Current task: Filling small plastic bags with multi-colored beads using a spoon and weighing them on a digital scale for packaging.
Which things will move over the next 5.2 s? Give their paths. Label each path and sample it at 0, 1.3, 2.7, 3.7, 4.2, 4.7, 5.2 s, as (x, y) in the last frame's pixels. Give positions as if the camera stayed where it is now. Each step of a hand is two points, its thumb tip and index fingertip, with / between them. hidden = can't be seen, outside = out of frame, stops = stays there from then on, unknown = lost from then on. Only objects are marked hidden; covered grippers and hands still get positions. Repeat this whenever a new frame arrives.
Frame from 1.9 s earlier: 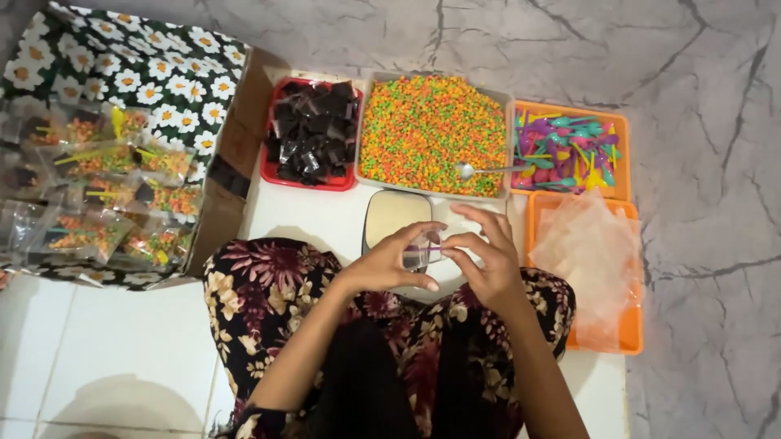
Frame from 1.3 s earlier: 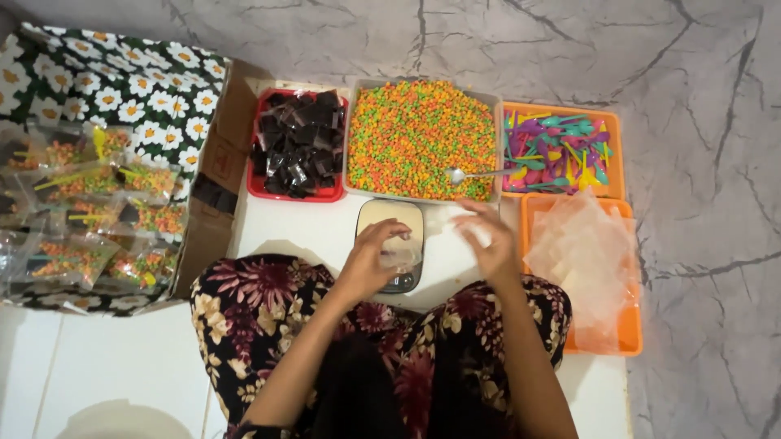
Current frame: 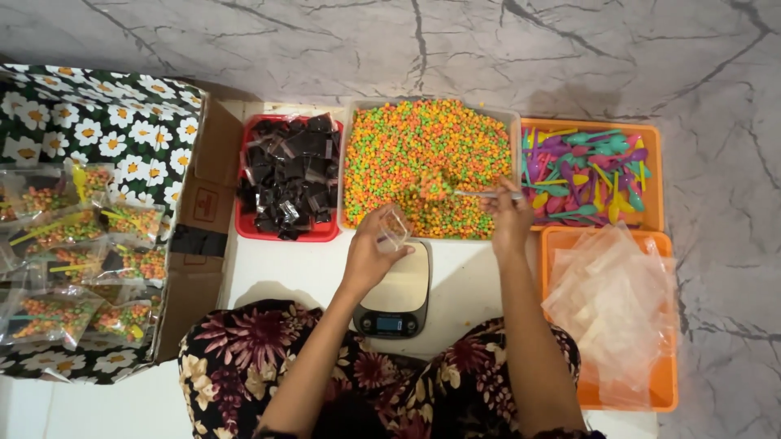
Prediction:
small clear zip bag: (392, 230) (388, 226) (362, 214) (401, 195) (387, 207) (419, 185) (417, 184)
metal spoon: (464, 191) (474, 202) (476, 221) (478, 184) (472, 207) (461, 187) (469, 180)
left hand: (415, 253)/(393, 206) (416, 246)/(388, 200) (389, 230)/(358, 184) (419, 212)/(398, 165) (415, 230)/(380, 174) (434, 208)/(411, 155) (433, 205)/(411, 154)
right hand: (503, 188)/(503, 176) (493, 201)/(489, 192) (493, 212)/(495, 199) (521, 198)/(530, 173) (503, 204)/(505, 193) (495, 184)/(500, 163) (496, 198)/(499, 175)

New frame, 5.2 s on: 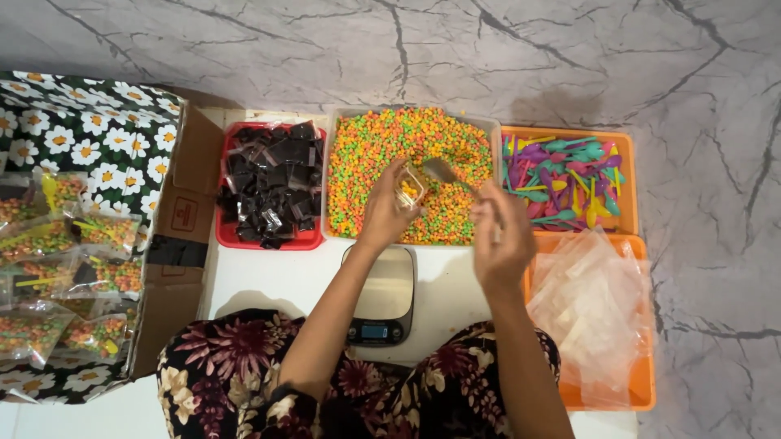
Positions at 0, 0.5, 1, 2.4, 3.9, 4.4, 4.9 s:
small clear zip bag: (410, 189) (388, 226) (375, 246) (403, 224) (383, 251) (391, 276) (388, 276)
metal spoon: (463, 184) (470, 224) (458, 247) (461, 196) (474, 218) (468, 204) (468, 204)
small purple plastic spoon: hidden (391, 237) (375, 255) (393, 237) (379, 261) (389, 280) (384, 278)
left hand: (426, 209)/(404, 159) (391, 229)/(381, 187) (352, 228)/(371, 205) (407, 242)/(396, 207) (387, 274)/(378, 244) (291, 303)/(271, 278) (286, 313)/(275, 291)
right hand: (488, 202)/(491, 180) (497, 236)/(523, 216) (399, 250)/(403, 212) (517, 203)/(507, 195) (473, 230)/(491, 224) (428, 280)/(428, 276) (421, 284)/(420, 278)

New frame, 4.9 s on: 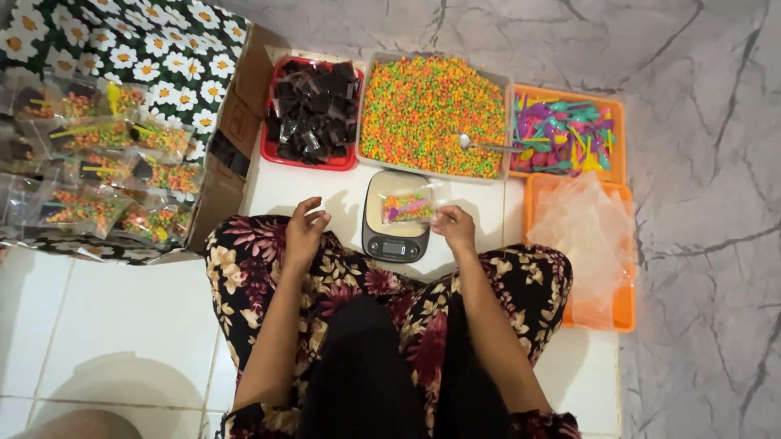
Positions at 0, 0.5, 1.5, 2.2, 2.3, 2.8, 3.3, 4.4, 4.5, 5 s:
small clear zip bag: (409, 207) (405, 209) (405, 209) (410, 201) (409, 197) (343, 203) (289, 178) (320, 180) (325, 185) (352, 228)
dark brown sachet: hidden hidden hidden hidden hidden hidden hidden (320, 140) (323, 150) (352, 221)
left hand: (329, 217)/(320, 199) (330, 221)/(323, 203) (336, 209)/(327, 194) (347, 215)/(342, 196) (355, 218)/(347, 196) (355, 217)/(346, 183) (297, 178)/(280, 167) (323, 189)/(311, 174) (331, 194)/(321, 175) (358, 237)/(359, 214)
right hand: (439, 213)/(438, 209) (438, 214)/(447, 206) (451, 209)/(455, 207) (430, 202)/(433, 197) (420, 196)/(419, 191) (349, 196)/(343, 194) (357, 145)/(353, 136) (329, 134)/(326, 128) (333, 148)/(329, 144) (366, 219)/(362, 218)

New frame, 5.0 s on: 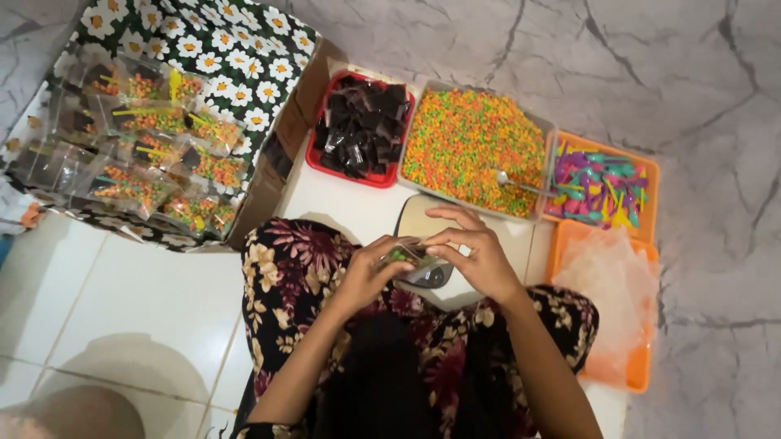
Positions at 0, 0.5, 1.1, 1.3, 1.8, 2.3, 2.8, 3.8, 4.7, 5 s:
small clear zip bag: (406, 255) (424, 283) (438, 284) (439, 287) (441, 290) (456, 303) (462, 299) (479, 302) stops
small purple plastic spoon: hidden (418, 292) (429, 294) (428, 292) (442, 300) (456, 310) (461, 304) hidden hidden hidden
dark brown sachet: (414, 250) (437, 281) (449, 281) (447, 279) (447, 285) hidden hidden hidden hidden hidden
left hand: (414, 266)/(418, 243) (429, 272)/(443, 269) (437, 268)/(453, 264) (433, 262)/(450, 260) (466, 302)/(462, 280) (477, 297)/(469, 282) (476, 291)/(469, 279) (494, 309)/(492, 294) stops
right hand: (428, 250)/(424, 248) (450, 291)/(446, 292) (472, 290)/(457, 286) (467, 305)/(451, 284) (475, 300)/(458, 298) (489, 297)/(489, 293) (487, 297)/(497, 279) (494, 304)/(515, 291) (507, 303)/(539, 279) (513, 304)/(552, 284)

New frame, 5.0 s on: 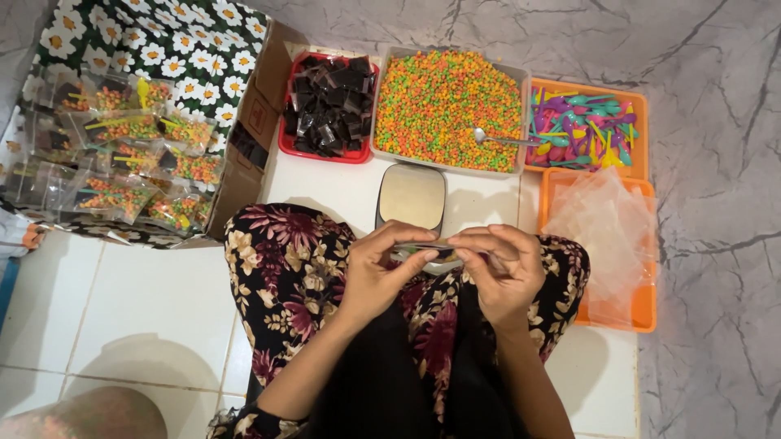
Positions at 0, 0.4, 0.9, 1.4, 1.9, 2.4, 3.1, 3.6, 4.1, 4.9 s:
small clear zip bag: (434, 252) (442, 250) (446, 259) (435, 246) (423, 240) (419, 232) stops
left hand: (435, 255)/(431, 240) (441, 254)/(436, 244) (445, 261)/(439, 254) (427, 252)/(419, 242) (426, 240)/(414, 232) (419, 232)/(408, 226) (412, 231)/(412, 223) stops
right hand: (459, 251)/(492, 225) (463, 252)/(500, 239) (447, 260)/(491, 233) (454, 249)/(484, 230) (438, 241)/(471, 219) (429, 234)/(467, 228) (421, 233)/(445, 214) (420, 230)/(445, 212) stops

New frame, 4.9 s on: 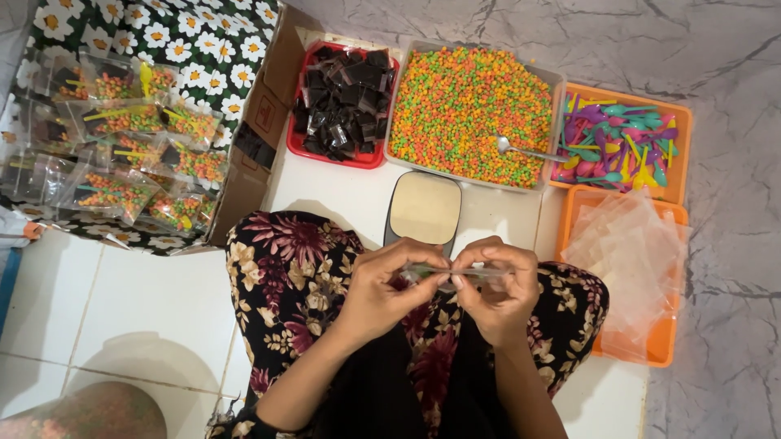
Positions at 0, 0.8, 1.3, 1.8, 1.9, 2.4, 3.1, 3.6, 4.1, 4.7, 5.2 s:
small clear zip bag: (449, 276) (445, 272) (262, 254) (47, 203) (43, 190) (0, 161) (95, 154) stops
small purple plastic spoon: hidden hidden (215, 274) outside outside outside hidden hidden hidden hidden (144, 150)
empty clear zip bag: hidden hidden hidden hidden hidden hidden hidden hidden (613, 306) (550, 297) (482, 282)
left hand: (442, 277)/(443, 268) (435, 275)/(435, 264) (270, 236)/(268, 230) (43, 225)/(39, 219) (34, 210)/(33, 206) (9, 182)/outside (344, 238)/(345, 232) (331, 227)/(330, 244) (340, 235)/(331, 214) (507, 303)/(523, 232) (488, 327)/(517, 255)
right hand: (452, 274)/(484, 255) (452, 271)/(491, 235) (482, 250)/(492, 226) (470, 238)/(473, 227) (471, 238)/(474, 231) (473, 237)/(478, 233) (524, 231)/(528, 219) (620, 309)/(645, 300) (628, 325)/(658, 325) (595, 297)/(591, 294) (496, 288)/(497, 279)

